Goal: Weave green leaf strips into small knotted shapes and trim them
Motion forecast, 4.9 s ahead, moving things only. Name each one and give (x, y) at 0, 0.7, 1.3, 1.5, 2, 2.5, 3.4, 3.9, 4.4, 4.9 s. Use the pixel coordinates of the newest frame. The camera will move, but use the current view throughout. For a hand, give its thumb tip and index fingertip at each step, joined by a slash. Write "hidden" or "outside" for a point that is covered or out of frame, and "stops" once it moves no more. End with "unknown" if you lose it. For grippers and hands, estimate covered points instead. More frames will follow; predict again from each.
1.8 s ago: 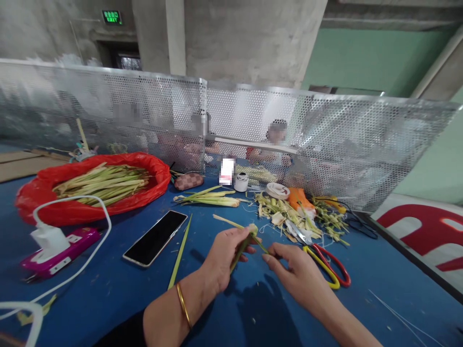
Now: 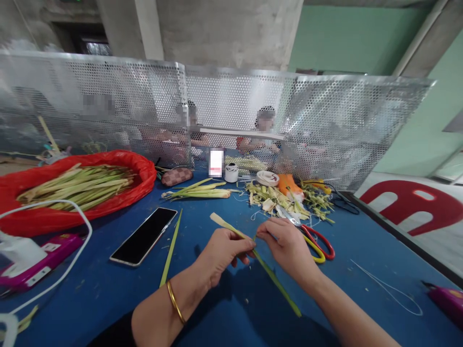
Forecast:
woven green leaf strip knot: (252, 247) (246, 225) (247, 230) (243, 226) (241, 232) (242, 233) (263, 275) (244, 248) (233, 234) (240, 243)
left hand: (258, 244)/(257, 249) (252, 229)/(251, 225) (252, 232)/(249, 226) (250, 229)/(248, 223) (248, 230)/(244, 226) (245, 226)/(245, 228) (277, 270)/(266, 283) (254, 233)/(257, 246) (236, 217)/(242, 222) (246, 224)/(252, 232)
right hand: (260, 231)/(260, 242) (247, 241)/(245, 251) (245, 248)/(244, 258) (250, 244)/(251, 251) (252, 242)/(258, 260) (253, 240)/(259, 258) (248, 243)/(253, 249) (251, 257)/(245, 260) (248, 258)/(237, 256) (242, 264)/(234, 268)

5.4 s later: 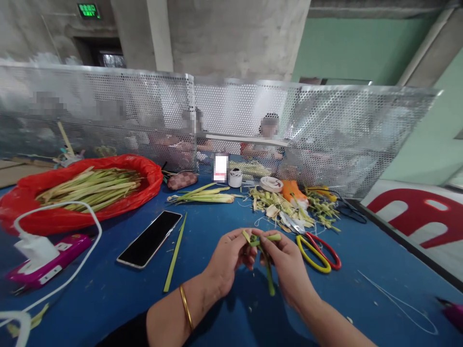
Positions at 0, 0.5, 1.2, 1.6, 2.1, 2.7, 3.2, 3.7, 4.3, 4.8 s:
woven green leaf strip knot: (255, 240) (254, 242) (252, 239) (253, 241) (250, 239) (244, 236) (251, 235) (250, 234) (246, 231) (258, 263)
left hand: (253, 229)/(261, 234) (254, 233)/(258, 233) (250, 234)/(256, 234) (252, 236)/(258, 235) (252, 233)/(257, 232) (246, 227)/(251, 227) (251, 231)/(253, 228) (250, 231)/(251, 228) (245, 227)/(248, 223) (269, 269)/(274, 271)
right hand: (258, 235)/(260, 242) (259, 233)/(263, 241) (259, 234)/(262, 241) (260, 233)/(261, 239) (258, 240)/(254, 241) (252, 246)/(257, 248) (262, 244)/(260, 246) (260, 243)/(259, 250) (264, 241)/(261, 239) (253, 251)/(251, 254)

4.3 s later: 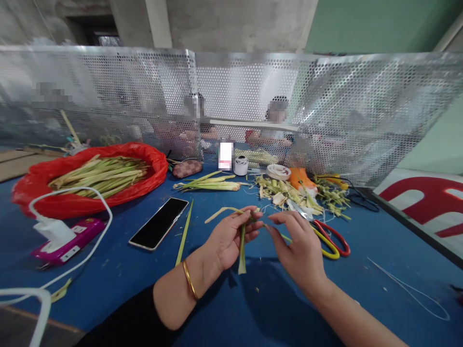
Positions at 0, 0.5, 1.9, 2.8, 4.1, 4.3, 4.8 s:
woven green leaf strip knot: (252, 217) (265, 247) (257, 229) (246, 220) (262, 232) stops
left hand: (252, 213)/(254, 209) (275, 253)/(281, 254) (255, 221)/(261, 222) (246, 209)/(251, 209) (268, 226)/(267, 234) (273, 228)/(267, 233) (270, 230)/(264, 233)
right hand: (271, 226)/(268, 224) (260, 235)/(257, 239) (266, 219)/(271, 228) (259, 237)/(256, 226) (270, 222)/(266, 229) (268, 222)/(263, 226) (269, 223)/(269, 231)

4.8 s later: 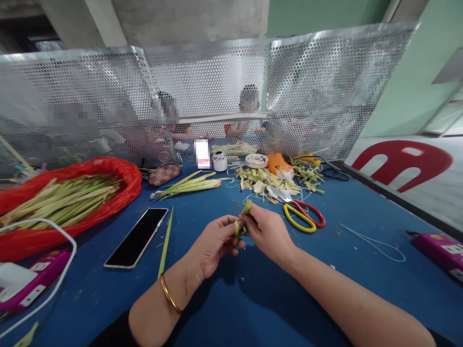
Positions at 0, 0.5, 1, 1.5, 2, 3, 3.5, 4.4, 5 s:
woven green leaf strip knot: (242, 226) (241, 222) (234, 216) (236, 221) (240, 221) (240, 226) (242, 233) stops
left hand: (245, 222)/(242, 226) (248, 224)/(243, 222) (237, 217)/(238, 215) (244, 225)/(237, 222) (240, 226)/(236, 223) (240, 230)/(241, 227) (237, 236)/(238, 241) (263, 239)/(250, 251) (253, 229)/(258, 238)
right hand: (246, 215)/(247, 223) (243, 213)/(247, 217) (244, 219)/(240, 214) (250, 208)/(251, 211) (245, 224)/(252, 229) (242, 225)/(250, 230) (242, 224)/(248, 230) (242, 213)/(246, 220) (244, 210)/(250, 217)

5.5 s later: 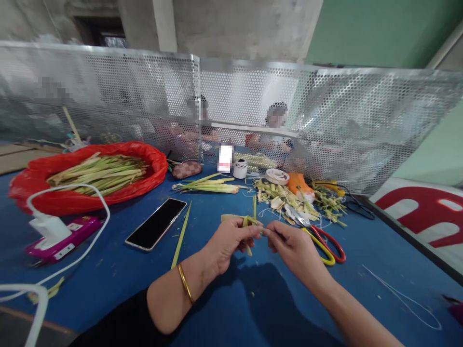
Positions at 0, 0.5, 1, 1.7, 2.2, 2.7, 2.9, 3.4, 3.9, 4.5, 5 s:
woven green leaf strip knot: (251, 223) (249, 220) (254, 220) (249, 220) (262, 245) (266, 261) (269, 263) (271, 264) (269, 255) (261, 241) (256, 218)
left hand: (264, 227)/(261, 228) (260, 223)/(256, 228) (264, 225)/(264, 220) (261, 224)/(259, 221) (273, 243)/(273, 255) (284, 271)/(282, 284) (283, 258)/(281, 280) (286, 266)/(287, 301) (281, 249)/(284, 282) (269, 231)/(275, 253) (262, 222)/(266, 219)
right hand: (264, 230)/(268, 245) (271, 226)/(276, 240) (250, 239)/(251, 251) (255, 244)/(258, 258) (269, 223)/(279, 237) (259, 241)/(259, 244) (256, 237)/(265, 243) (265, 224)/(273, 235) (272, 216)/(272, 226) (266, 221)/(267, 233) (293, 219)/(291, 224)

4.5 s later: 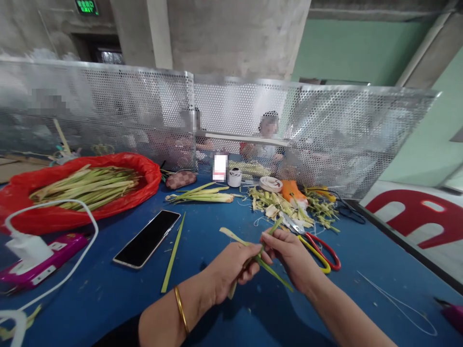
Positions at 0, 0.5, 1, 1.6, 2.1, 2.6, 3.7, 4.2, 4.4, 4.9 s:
woven green leaf strip knot: (257, 253) (251, 228) (249, 230) (247, 232) (242, 231) (258, 251) (264, 275) (257, 253) (257, 255) (248, 241)
left hand: (265, 242)/(271, 265) (256, 232)/(261, 229) (257, 234)/(258, 228) (257, 237)/(258, 234) (253, 228)/(252, 233) (264, 249)/(266, 260) (280, 277)/(268, 289) (267, 245)/(271, 262) (268, 251)/(272, 262) (255, 234)/(255, 239)
right hand: (261, 232)/(263, 244) (287, 228)/(285, 233) (252, 251)/(259, 265) (257, 240)/(259, 250) (259, 244)/(266, 263) (261, 234)/(264, 247) (255, 244)/(254, 253) (260, 233)/(263, 250) (263, 230)/(261, 241) (260, 243)/(261, 256)

